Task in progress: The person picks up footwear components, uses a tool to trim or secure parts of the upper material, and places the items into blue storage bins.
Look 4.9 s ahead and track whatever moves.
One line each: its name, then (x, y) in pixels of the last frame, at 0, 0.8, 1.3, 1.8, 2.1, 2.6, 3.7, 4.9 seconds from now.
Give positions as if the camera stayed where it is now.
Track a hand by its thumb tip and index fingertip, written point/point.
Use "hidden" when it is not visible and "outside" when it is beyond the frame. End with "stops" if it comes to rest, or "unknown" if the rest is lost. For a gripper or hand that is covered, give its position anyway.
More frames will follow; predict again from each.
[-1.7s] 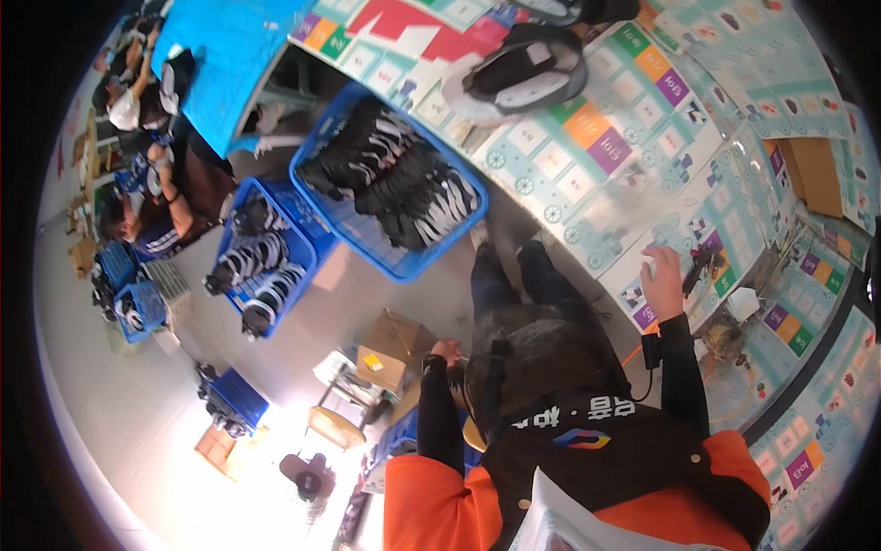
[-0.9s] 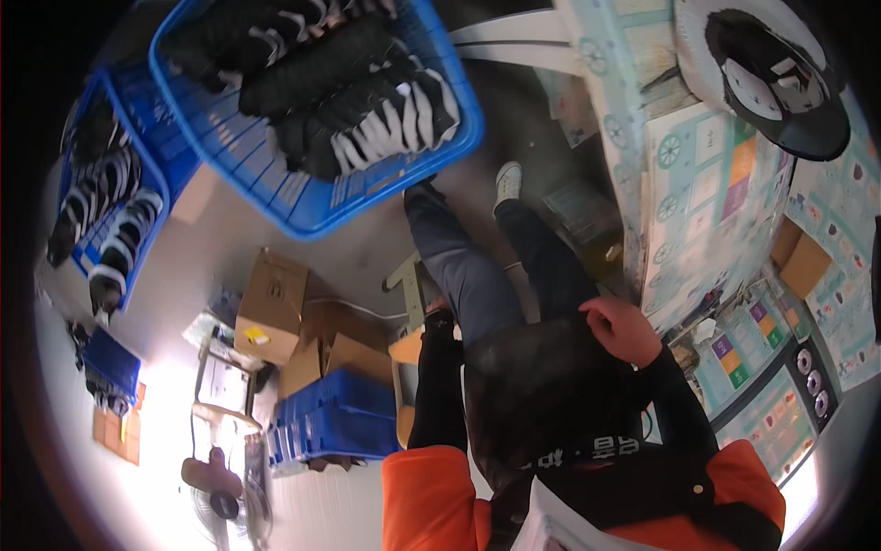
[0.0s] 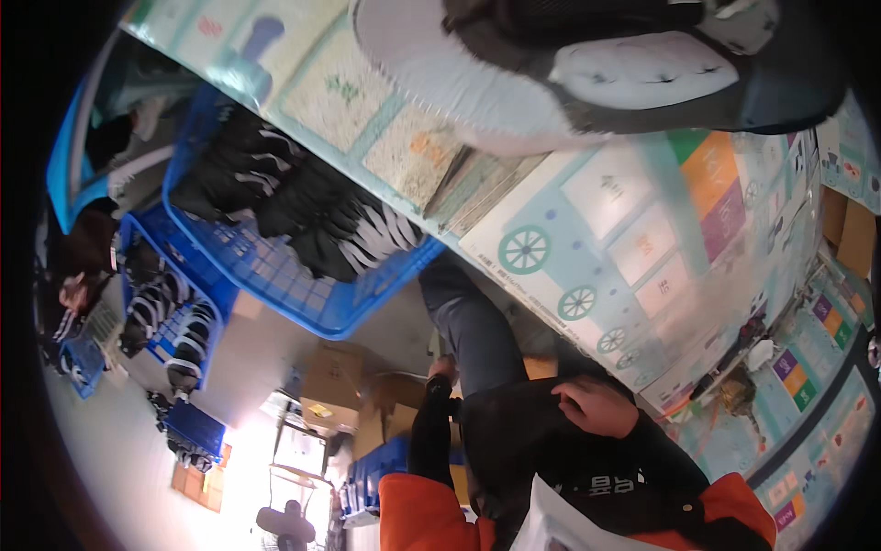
left hand: (456, 374)/(450, 363) (399, 311)/(393, 303) (399, 304)/(396, 296) (407, 325)/(407, 321) (430, 321)/(431, 318) (407, 263)/(404, 260) (541, 238)/(533, 228) (347, 510)/(329, 478)
right hand: (564, 406)/(558, 394) (576, 325)/(583, 314) (560, 306)/(562, 298) (548, 296)/(550, 286) (557, 294)/(559, 285) (575, 288)/(578, 278) (592, 225)/(593, 212) (542, 323)/(530, 295)

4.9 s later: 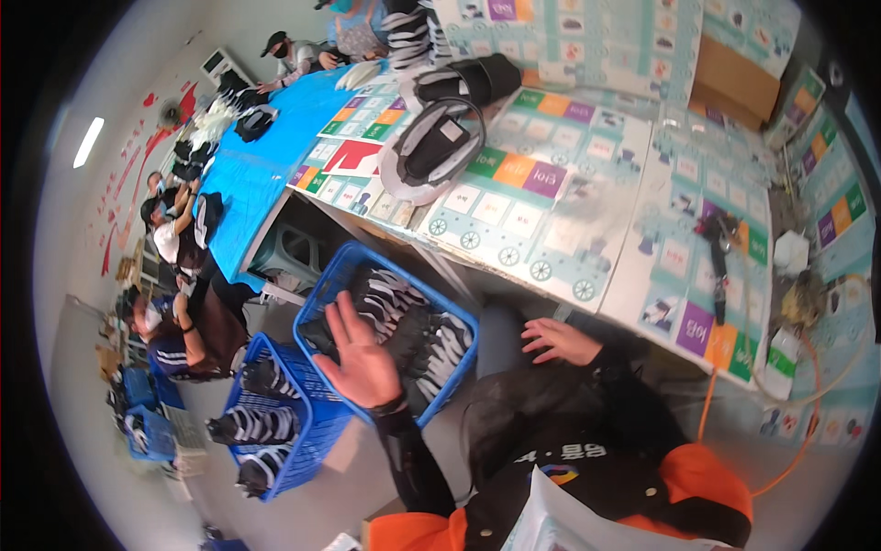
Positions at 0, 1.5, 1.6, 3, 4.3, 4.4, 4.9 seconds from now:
black and gray shoe upper: (432, 149) (432, 149) (432, 149) (415, 157) (506, 362) (502, 365) (484, 362)
left hand: (335, 345)/(342, 302) (493, 394)/(488, 391) (494, 404)/(489, 401) (386, 201)/(380, 196) (462, 316)/(462, 321) (464, 317)/(466, 322) (443, 323)/(456, 324)
right hand: (534, 334)/(530, 330) (534, 375)/(538, 368) (540, 384)/(543, 377) (526, 278)/(534, 257) (510, 302)/(512, 304) (508, 306)/(508, 309) (475, 309)/(472, 295)

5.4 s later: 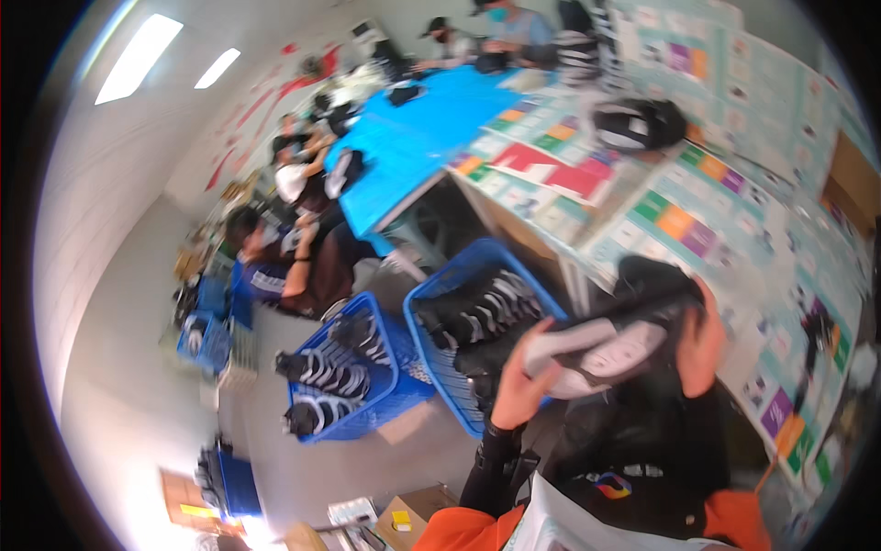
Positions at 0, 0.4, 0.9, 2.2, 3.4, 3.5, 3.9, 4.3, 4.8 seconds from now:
black and gray shoe upper: (613, 337) (668, 210) (703, 227) (678, 236) (687, 228) (674, 223) (387, 108) (388, 126) (388, 126)
black spray gun with orange hose: (815, 335) (817, 318) (810, 301) (722, 291) (719, 294) (739, 301) (806, 323) stops
left hand: (554, 367)/(547, 324) (689, 190)/(685, 175) (731, 197)/(717, 188) (712, 219)/(696, 210) (720, 207)/(707, 199) (691, 196)/(674, 193) (450, 153)/(434, 146) (606, 117)/(622, 95) (633, 125)/(638, 122)
right hand: (693, 309)/(695, 278) (805, 340)/(818, 327) (800, 310)/(805, 311) (716, 317)/(714, 311) (720, 316)/(721, 309) (735, 316)/(736, 304) (764, 325)/(783, 296) (730, 352)/(747, 338) (728, 360)/(740, 345)

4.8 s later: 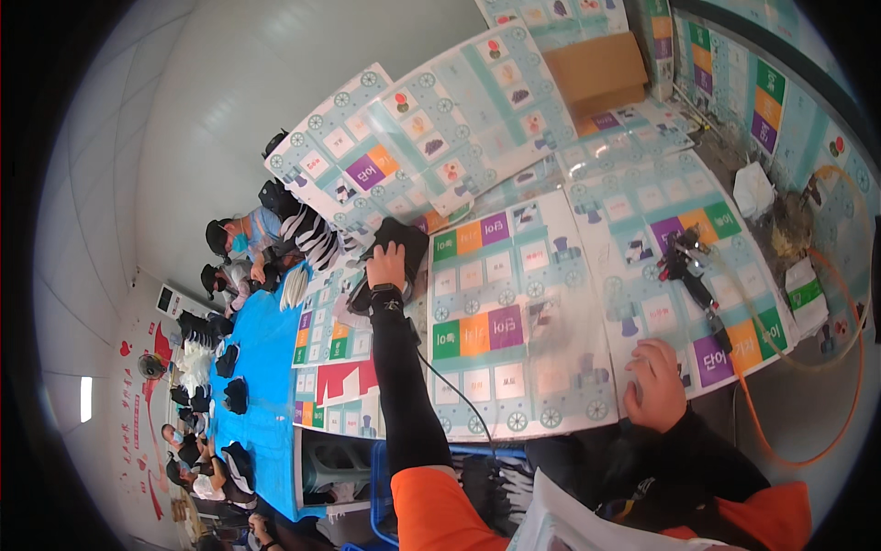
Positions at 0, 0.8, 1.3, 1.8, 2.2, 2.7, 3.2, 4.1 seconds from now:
black and gray shoe upper: (396, 252) (372, 494) (531, 520) (542, 520) (547, 511) (471, 489) (559, 362) (561, 365)
black spray gun with orange hose: (684, 264) (684, 264) (684, 264) (684, 264) (684, 264) (684, 264) (683, 239) (589, 357)
left hand: (396, 259)/(398, 252) (342, 486)/(338, 453) (519, 518)/(500, 510) (499, 519)/(506, 516) (509, 524)/(499, 506) (401, 498)/(389, 489) (523, 330)/(514, 328) (520, 331)/(504, 330)
right hand: (636, 390)/(635, 372) (595, 456)/(585, 442) (541, 488)/(536, 483) (532, 491)/(535, 493) (547, 488)/(511, 487) (579, 365)/(573, 322) (679, 257)/(686, 250) (595, 380)/(595, 376)

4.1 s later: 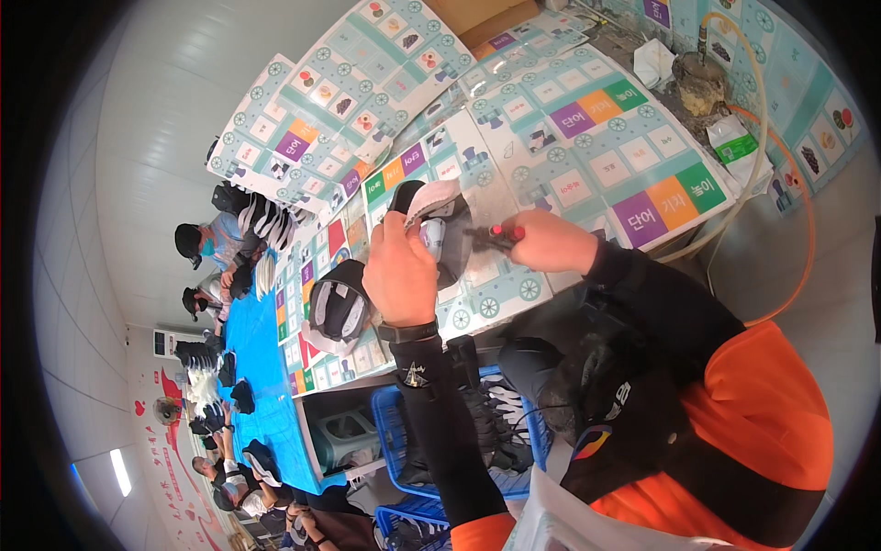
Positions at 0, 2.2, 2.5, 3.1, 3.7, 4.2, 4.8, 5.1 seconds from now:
black and gray shoe upper: (435, 231) (250, 333) stops
black and gray shoe upper: (337, 306) (337, 306) (334, 309) (504, 403) (517, 400) (501, 401) (400, 273) (433, 235)
black spray gun with orange hose: (496, 237) (613, 136) (614, 143) (614, 143) (614, 143) (614, 143) (614, 143) (607, 130)
left hand: (414, 223)/(402, 227) (342, 292)/(315, 267) (323, 290)/(323, 279) (478, 415)/(461, 407) (472, 416)/(481, 413) (444, 402)/(448, 387) (361, 288)/(344, 275) (408, 215)/(400, 209)
right hand: (513, 260)/(516, 258) (630, 150)/(623, 124) (558, 211)/(544, 185) (491, 378)/(475, 371) (491, 368)/(493, 369) (477, 376)/(447, 375) (565, 183)/(564, 161) (612, 150)/(616, 138)

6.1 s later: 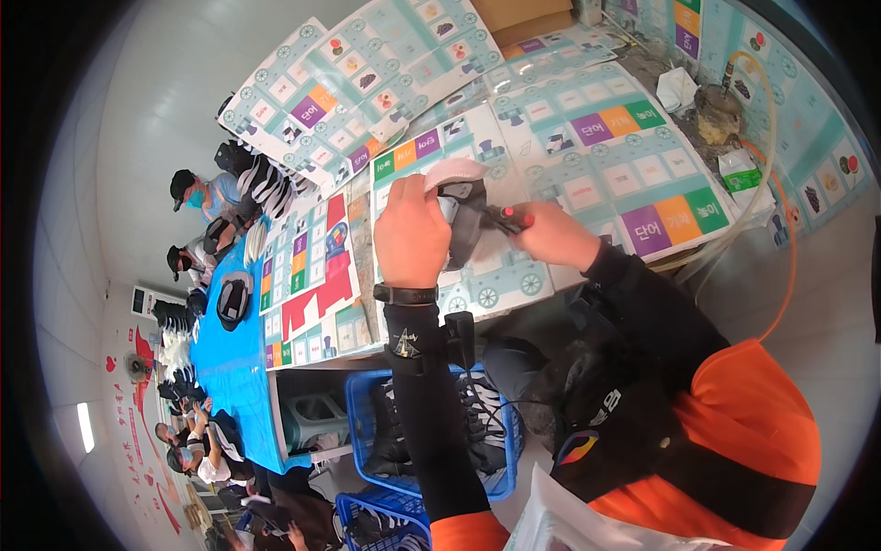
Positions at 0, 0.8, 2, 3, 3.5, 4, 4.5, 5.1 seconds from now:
black and gray shoe upper: (458, 211) (456, 208) (319, 292) hidden hidden hidden hidden hidden
black spray gun with orange hose: (507, 219) (500, 241) (637, 137) hidden hidden hidden hidden hidden
stack of black and white shoe uppers: (482, 424) (482, 424) (482, 424) (503, 417) (486, 423) (482, 430) (471, 440) (478, 433)
left hand: (432, 192)/(424, 185) (426, 189)/(417, 183) (288, 353)/(287, 345) (510, 444)/(520, 454) (503, 448)/(520, 437) (495, 457)/(509, 448) (495, 471)/(502, 464) (498, 451)/(513, 443)
right hand: (519, 235)/(514, 235) (515, 252)/(513, 248) (640, 139)/(634, 114) (458, 389)/(450, 384) (468, 387)/(467, 378) (483, 403)/(483, 389) (469, 447)/(461, 440) (468, 419)/(478, 406)

